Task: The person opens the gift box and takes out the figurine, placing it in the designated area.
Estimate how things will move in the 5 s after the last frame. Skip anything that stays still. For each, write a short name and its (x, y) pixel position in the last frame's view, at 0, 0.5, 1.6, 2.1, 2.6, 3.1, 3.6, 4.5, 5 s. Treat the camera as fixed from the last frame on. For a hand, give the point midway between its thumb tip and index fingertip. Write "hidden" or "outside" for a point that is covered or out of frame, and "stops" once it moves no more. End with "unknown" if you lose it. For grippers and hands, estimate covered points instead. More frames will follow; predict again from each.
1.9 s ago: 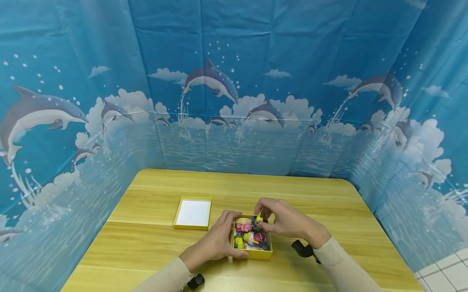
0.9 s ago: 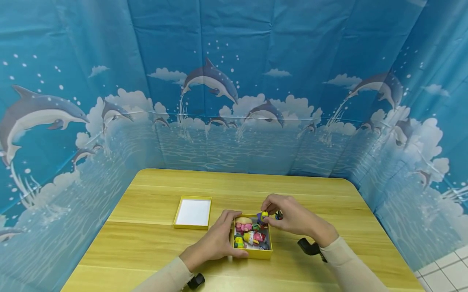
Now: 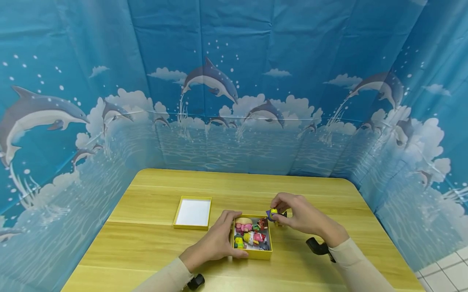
yellow minion figurine in blue overalls: (271, 214) (278, 213) (293, 212) (296, 215) (297, 217) (297, 218) stops
right hand: (279, 214) (286, 212) (301, 211) (304, 213) (304, 216) stops

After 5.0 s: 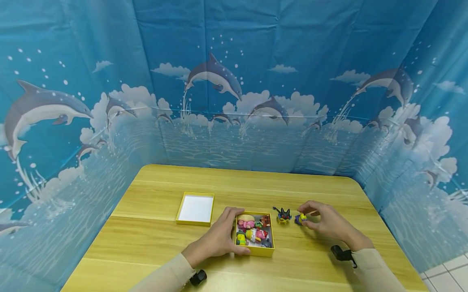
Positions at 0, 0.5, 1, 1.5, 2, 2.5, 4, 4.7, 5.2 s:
right hand: (306, 217) (304, 214) (300, 214) (291, 214) (278, 220) (266, 226) (252, 239) (253, 236) (255, 234)

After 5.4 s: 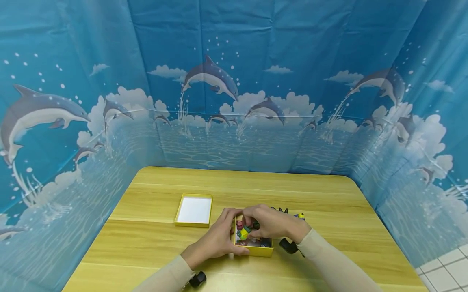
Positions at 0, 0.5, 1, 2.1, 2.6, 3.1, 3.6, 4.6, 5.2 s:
yellow minion figurine with green outfit: (243, 234) (245, 233) (246, 231) (249, 226) (249, 223) (251, 221) (254, 218) (267, 208) (280, 204)
right hand: (256, 233) (255, 232) (253, 231) (256, 227) (251, 225) (254, 223) (258, 219) (268, 211) (281, 206)

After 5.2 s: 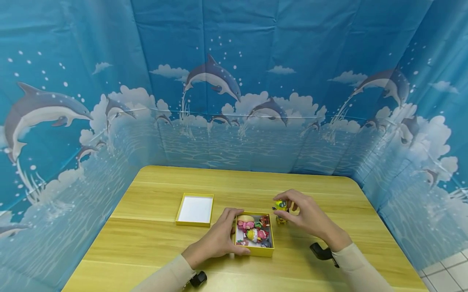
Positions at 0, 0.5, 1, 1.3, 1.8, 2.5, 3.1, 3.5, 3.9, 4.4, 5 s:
yellow minion figurine with green outfit: (282, 204) (292, 203) (302, 202) (306, 203) (313, 207) (316, 212) (315, 219) stops
right hand: (282, 207) (291, 205) (300, 203) (304, 205) (313, 207) (319, 212) (318, 220) stops

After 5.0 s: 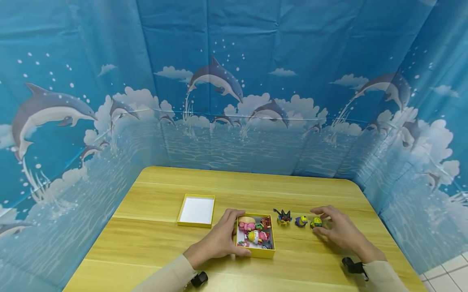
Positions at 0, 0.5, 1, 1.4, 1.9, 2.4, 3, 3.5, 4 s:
right hand: (318, 221) (317, 218) (313, 216) (304, 217) (290, 219) (279, 220) (265, 222) (257, 224) (254, 224)

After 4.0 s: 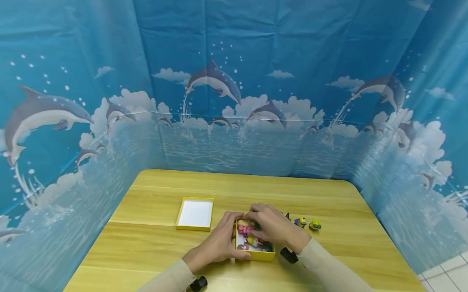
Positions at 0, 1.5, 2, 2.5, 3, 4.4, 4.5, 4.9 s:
right hand: (253, 227) (251, 228) (251, 229) (252, 228) (254, 225) (255, 219) stops

